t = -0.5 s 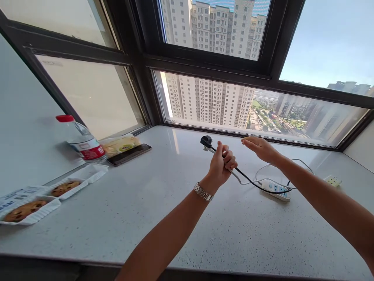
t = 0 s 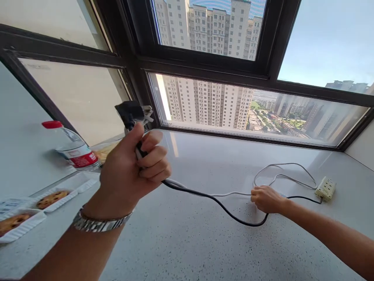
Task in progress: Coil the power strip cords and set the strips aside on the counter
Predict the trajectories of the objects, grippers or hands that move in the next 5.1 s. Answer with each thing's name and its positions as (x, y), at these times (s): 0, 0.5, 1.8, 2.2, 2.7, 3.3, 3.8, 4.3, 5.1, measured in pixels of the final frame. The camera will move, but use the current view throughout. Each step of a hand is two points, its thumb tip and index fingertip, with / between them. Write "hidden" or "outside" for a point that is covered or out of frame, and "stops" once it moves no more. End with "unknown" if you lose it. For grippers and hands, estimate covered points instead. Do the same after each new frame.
white power strip: (257, 197) (282, 156) stops
black and white power cords: (196, 193) (184, 194) (201, 173) (236, 182) (225, 191) (224, 195) (247, 187) (261, 140) (239, 181)
left hand: (143, 125)/(141, 151) (93, 134)/(94, 170) (149, 117)/(153, 128) (201, 150)/(197, 162) (197, 155)/(195, 166) (175, 176)/(181, 181) (242, 209)/(237, 182) (263, 141)/(253, 146) (231, 157)/(228, 167)
right hand: (257, 200)/(255, 203) (291, 177)/(292, 179) (240, 195)/(248, 201) (280, 188)/(289, 197) (238, 198)/(236, 190) (265, 194)/(269, 197) (268, 188)/(272, 195) (269, 189)/(276, 172) (269, 191)/(282, 195)

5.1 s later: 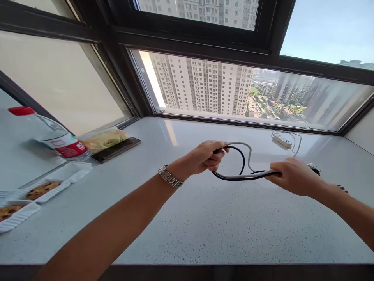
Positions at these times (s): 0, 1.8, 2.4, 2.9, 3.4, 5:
black and white power cords: (237, 168) (252, 181) (253, 186) (251, 187) (250, 182) (237, 188)
left hand: (227, 144)/(225, 154) (235, 170)/(239, 179) (236, 172)/(235, 190) (235, 171)/(233, 188) (234, 172)/(230, 171) (241, 176)/(241, 179)

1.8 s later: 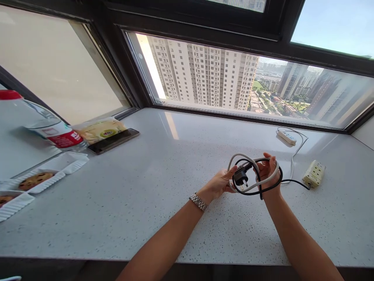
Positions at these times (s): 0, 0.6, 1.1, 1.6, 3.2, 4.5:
black and white power cords: (254, 176) (255, 182) (253, 183) (252, 178) (239, 184) (237, 188)
left hand: (237, 164)/(241, 174) (237, 167)/(235, 185) (237, 166)/(234, 183) (235, 167)/(232, 166) (244, 172)/(244, 174) (190, 120)/(183, 134)

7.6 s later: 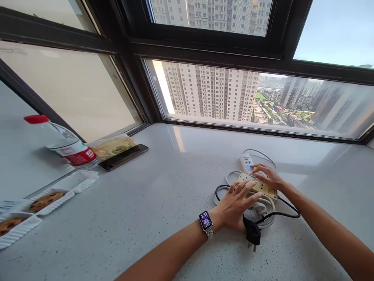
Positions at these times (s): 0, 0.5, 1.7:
white power strip: (247, 163) (227, 156) (169, 130)
yellow power strip: (258, 186) (247, 166) (182, 134)
black and white power cords: (251, 209) (242, 182) (182, 150)
left hand: (250, 228)/(261, 193) (257, 196)/(252, 168) (243, 198)/(232, 207)
right hand: (255, 174)/(252, 174) (254, 144)/(246, 149) (249, 195)/(256, 205)

